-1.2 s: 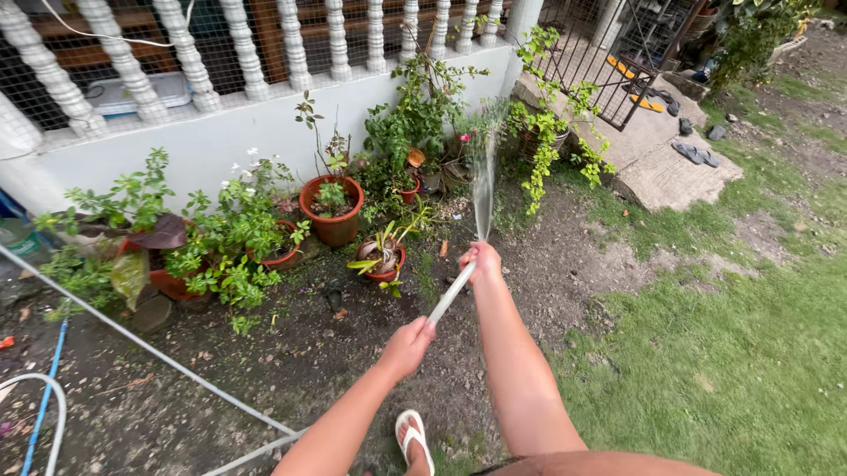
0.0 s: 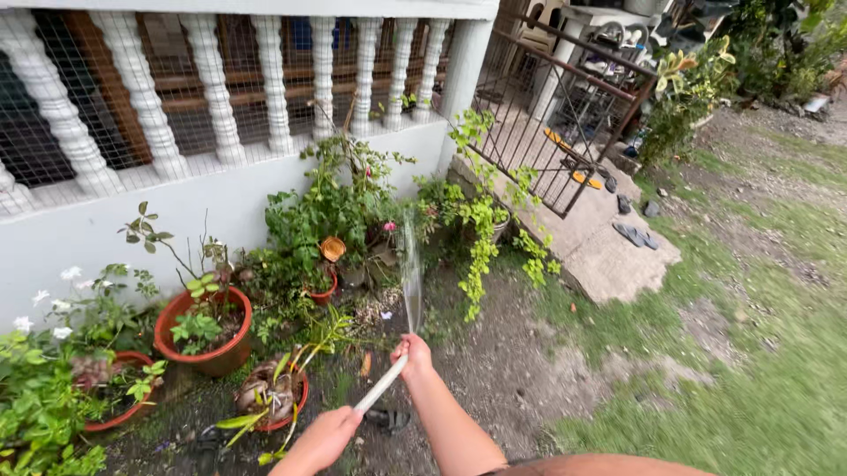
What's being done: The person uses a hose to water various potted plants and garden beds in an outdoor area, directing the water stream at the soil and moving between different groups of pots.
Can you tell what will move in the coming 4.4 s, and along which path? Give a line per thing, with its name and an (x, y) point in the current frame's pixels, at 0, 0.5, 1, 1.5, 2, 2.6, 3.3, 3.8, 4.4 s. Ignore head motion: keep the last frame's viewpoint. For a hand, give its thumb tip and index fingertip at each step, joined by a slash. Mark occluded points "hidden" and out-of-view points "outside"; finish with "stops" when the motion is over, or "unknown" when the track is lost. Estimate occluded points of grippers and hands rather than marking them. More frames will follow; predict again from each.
white garden hose: (380, 387) (339, 319) (301, 325) (284, 324) (280, 333) (281, 348) (270, 340) (281, 356) (296, 333)
left hand: (360, 408)/(351, 426) (314, 338)/(310, 353) (275, 348)/(268, 366) (242, 345)/(236, 364) (237, 356)/(231, 376) (239, 375)/(231, 395) (221, 369)/(223, 385) (240, 379)/(235, 396) (244, 362)/(232, 381)
right hand: (401, 323)/(405, 331) (365, 271)/(374, 275) (335, 281)/(339, 282) (324, 273)/(333, 274) (319, 280)/(326, 281) (316, 296)/(321, 298) (302, 284)/(308, 283) (318, 304)/(323, 307) (342, 272)/(349, 271)

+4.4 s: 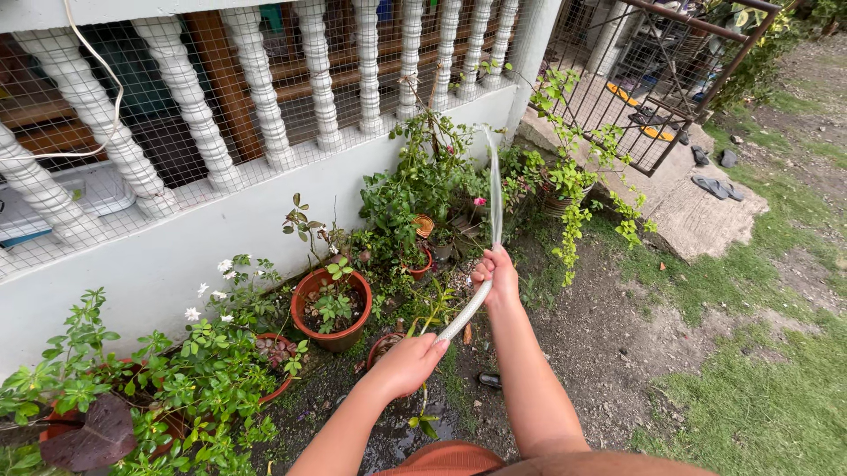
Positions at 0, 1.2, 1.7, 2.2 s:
white garden hose: (466, 312) (470, 335) stops
left hand: (444, 342)/(430, 359) (450, 357)/(437, 374) stops
right hand: (488, 251)/(494, 250) (488, 288)/(494, 295) (489, 290)/(494, 297) (496, 291)/(500, 296)

